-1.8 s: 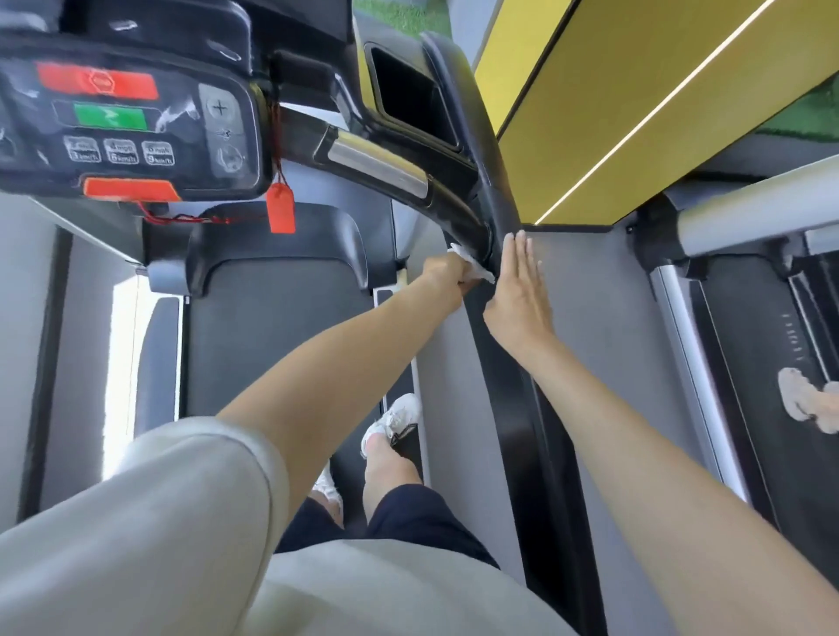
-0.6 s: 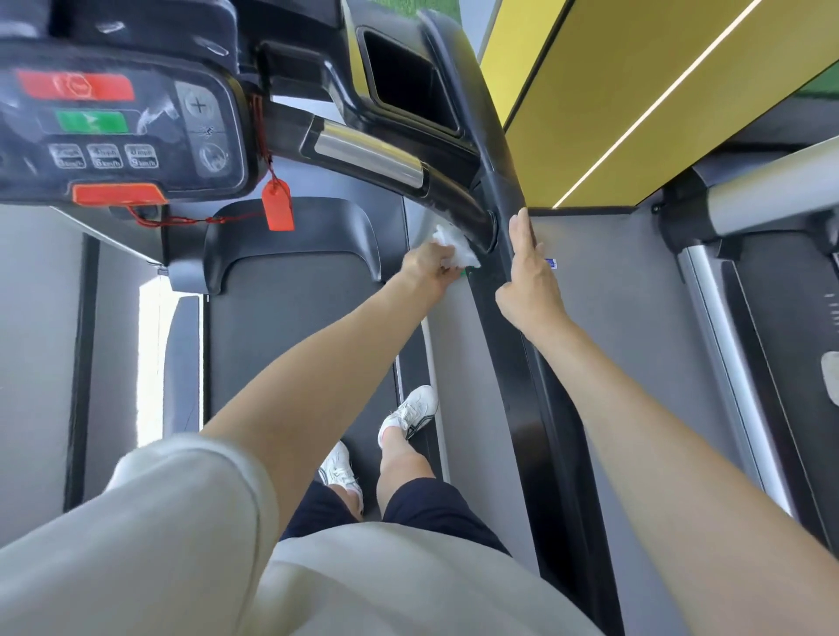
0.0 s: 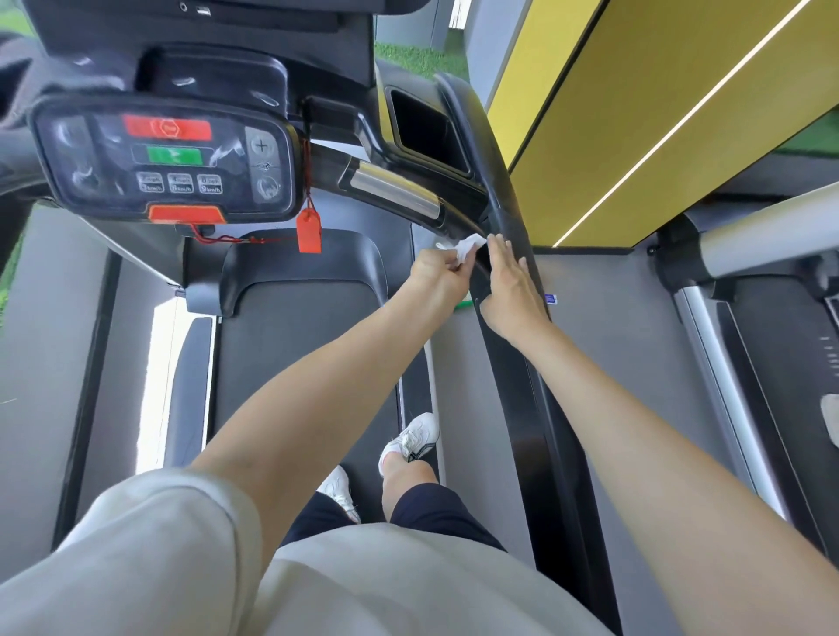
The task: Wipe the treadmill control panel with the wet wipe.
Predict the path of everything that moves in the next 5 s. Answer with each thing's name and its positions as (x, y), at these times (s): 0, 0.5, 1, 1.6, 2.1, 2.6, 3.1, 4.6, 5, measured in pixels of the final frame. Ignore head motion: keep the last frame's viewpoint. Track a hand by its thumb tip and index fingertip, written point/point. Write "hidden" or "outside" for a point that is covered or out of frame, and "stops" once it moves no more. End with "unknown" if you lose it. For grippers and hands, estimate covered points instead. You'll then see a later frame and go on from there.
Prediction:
white wet wipe: (465, 247) (395, 225) (449, 250) (348, 204) (351, 200) (315, 123) (343, 115) (400, 148) (455, 197)
left hand: (463, 253)/(460, 253) (399, 234)/(405, 226) (439, 251)/(446, 246) (344, 205)/(347, 189) (342, 209)/(349, 197) (335, 213)/(343, 221) (309, 198)/(328, 152) (370, 172)/(401, 156) (448, 228)/(455, 221)
right hand: (498, 297)/(496, 232) (488, 292)/(486, 230) (480, 283)/(488, 222) (423, 256)/(418, 179) (405, 244)/(402, 166) (414, 245)/(392, 176) (410, 249)/(400, 173) (477, 265)/(486, 208) (475, 271)/(482, 216)

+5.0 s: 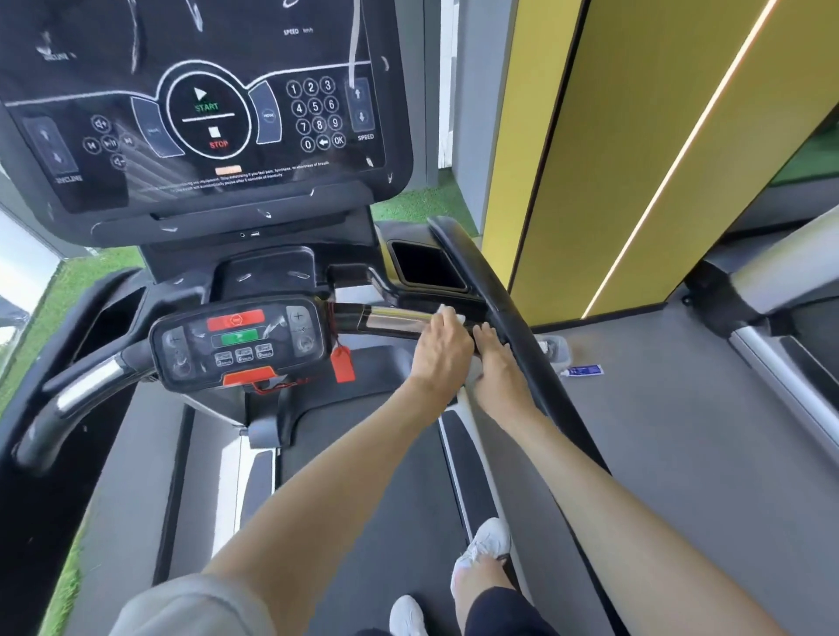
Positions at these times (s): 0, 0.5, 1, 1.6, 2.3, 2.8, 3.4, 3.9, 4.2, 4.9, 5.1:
white wet wipe: (452, 316) hidden hidden hidden (492, 401) (511, 385) (540, 391) (402, 323) (313, 256) (249, 296) (292, 316)
left hand: (452, 342)/(457, 334) (394, 305)/(401, 301) (426, 305)/(423, 303) (510, 380)/(503, 385) (483, 410)/(476, 397) (507, 399)/(506, 388) (531, 405)/(540, 389) (389, 336)/(408, 311) (306, 264)/(321, 241) (216, 330)/(243, 299) (262, 370)/(288, 335)
right hand: (486, 371)/(480, 324) (482, 373)/(474, 321) (497, 383)/(493, 340) (541, 410)/(532, 364) (545, 404)/(536, 362) (554, 407)/(535, 365) (576, 436)/(564, 409) (422, 330)/(418, 287) (328, 256)/(335, 248) (339, 298)/(320, 293) (344, 343)/(323, 305)

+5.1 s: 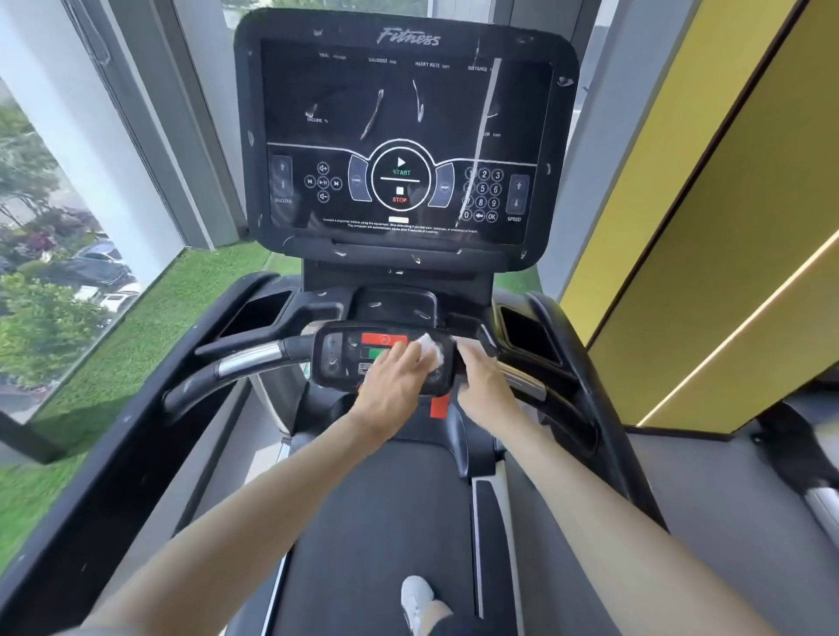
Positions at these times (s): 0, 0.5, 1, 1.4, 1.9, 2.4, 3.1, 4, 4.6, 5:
white wet wipe: (429, 349) (388, 340) (425, 362) (442, 361) (430, 354) (373, 350) (389, 352) (328, 354) (403, 351) (404, 342)
left hand: (392, 387)/(420, 364) (369, 379)/(393, 352) (390, 410)/(417, 376) (412, 398)/(439, 375) (398, 391)/(430, 359) (348, 386)/(375, 358) (354, 389)/(387, 360) (322, 399)/(336, 368) (376, 397)/(402, 365) (385, 389)/(407, 349)
right hand: (467, 384)/(453, 347) (459, 385)/(459, 327) (435, 395)/(458, 329) (435, 396)/(457, 332) (431, 399)/(446, 315) (418, 395)/(426, 317) (419, 392)/(425, 317) (418, 393)/(425, 319) (416, 389)/(427, 318) (419, 400)/(428, 320)

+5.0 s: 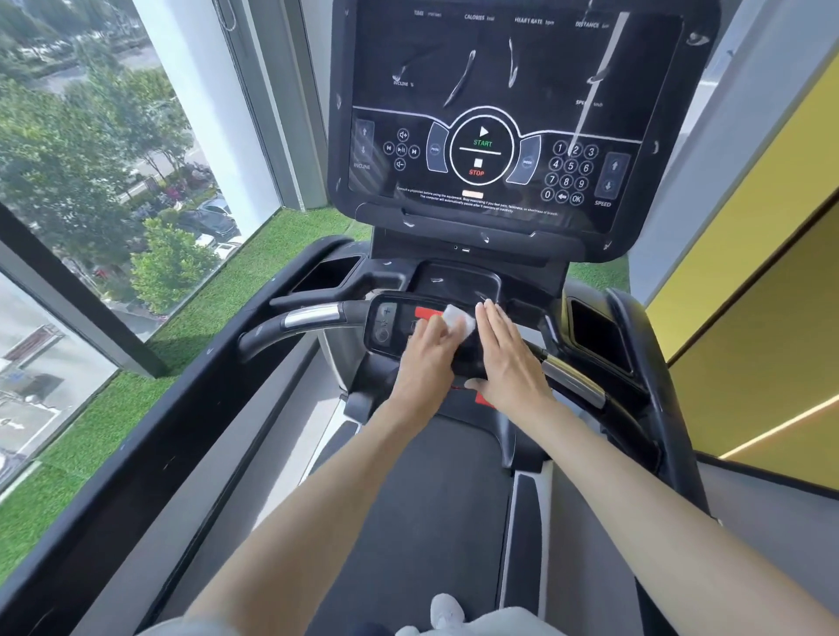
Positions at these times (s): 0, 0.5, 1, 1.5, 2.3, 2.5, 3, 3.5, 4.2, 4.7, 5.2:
white wet wipe: (458, 321) (499, 336) (493, 362) (480, 366) (445, 363) (415, 354) (383, 338) (454, 302) (499, 376) (417, 360) (454, 338)
left hand: (431, 365)/(459, 329) (465, 370)/(503, 344) (458, 387)/(494, 367) (446, 393)/(474, 372) (417, 399)/(447, 373) (383, 389)/(414, 358) (361, 390)/(381, 351) (428, 354)/(454, 316) (459, 378)/(491, 380) (401, 339)/(423, 359) (449, 345)/(456, 329)
right hand: (464, 382)/(485, 302) (502, 398)/(521, 354) (524, 394)/(527, 337) (523, 395)/(530, 332) (481, 384)/(509, 319) (472, 382)/(505, 309) (473, 382)/(504, 306) (504, 357)/(522, 303) (540, 400)/(548, 343) (556, 373)/(556, 322) (465, 324)/(468, 325)

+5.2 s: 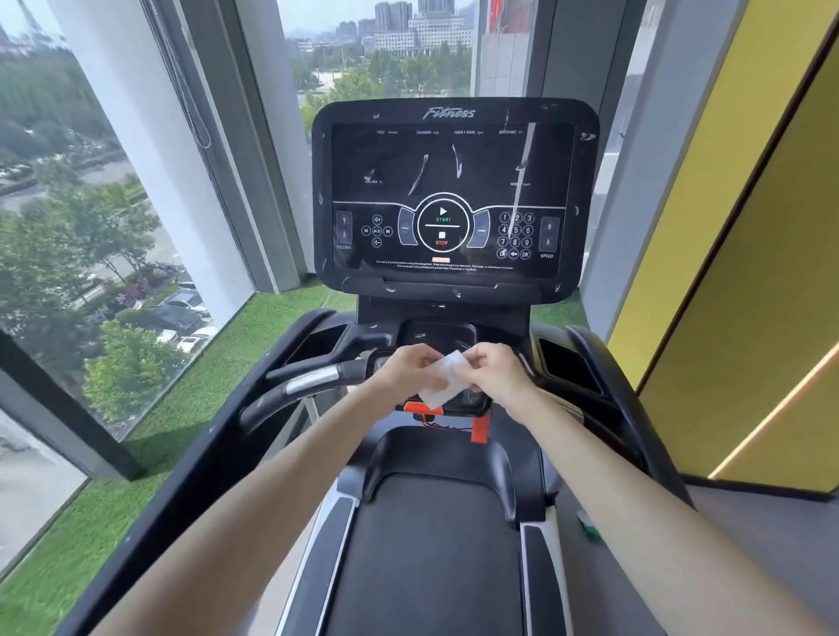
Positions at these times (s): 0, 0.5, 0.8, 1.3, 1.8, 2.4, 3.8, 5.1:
white wet wipe: (446, 378) (468, 421) (434, 373) (396, 352) (476, 351) (462, 349) (438, 356) (391, 353)
left hand: (442, 384)/(446, 370) (438, 420)/(452, 424) (408, 383)/(425, 377) (386, 367)/(392, 364) (456, 347)/(459, 352) (449, 344)/(452, 349) (426, 353)/(426, 357) (376, 347)/(391, 353)
right hand: (453, 364)/(455, 365) (502, 388)/(493, 383) (498, 379)/(489, 368) (493, 362)/(476, 347) (506, 358)/(484, 345) (494, 365)/(480, 352) (487, 326)/(478, 331) (452, 353)/(458, 351)

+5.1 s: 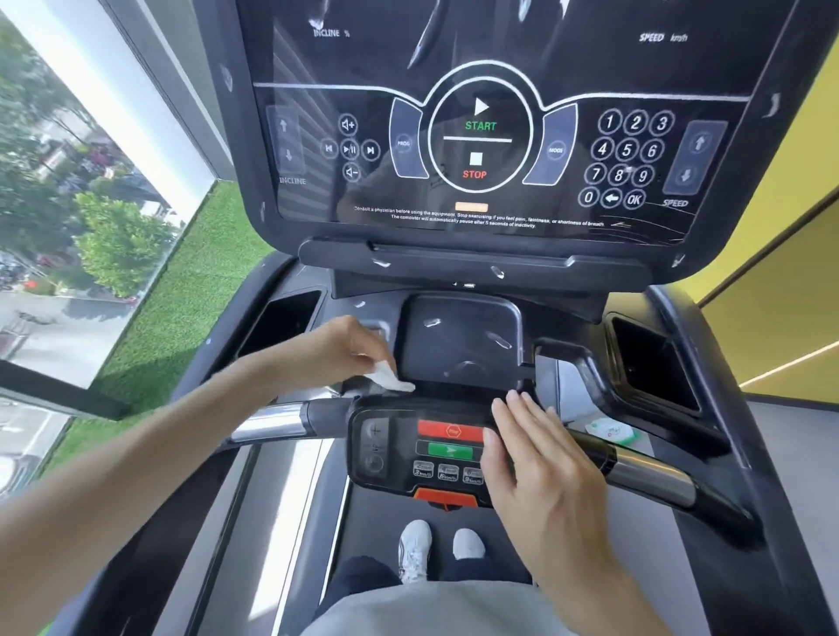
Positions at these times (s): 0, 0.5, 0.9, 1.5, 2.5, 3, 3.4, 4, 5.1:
white wet wipe: (388, 378) (424, 386) (396, 367) (384, 384) (532, 392) (541, 392) (469, 325) (508, 295) (538, 333)
left hand: (363, 367)/(388, 380) (389, 381)/(418, 392) (362, 361)/(377, 378) (380, 375)/(385, 387) (518, 374)/(533, 391) (514, 361)/(539, 377) (464, 309)/(482, 321) (504, 300)/(519, 284) (527, 327)/(534, 305)
right hand: (499, 429)/(504, 404) (505, 418)/(503, 401) (502, 417)/(500, 403) (505, 416)/(498, 404) (592, 438)/(573, 390) (597, 432)/(573, 386) (608, 382)/(580, 354) (517, 311)/(521, 294) (560, 357)/(571, 335)

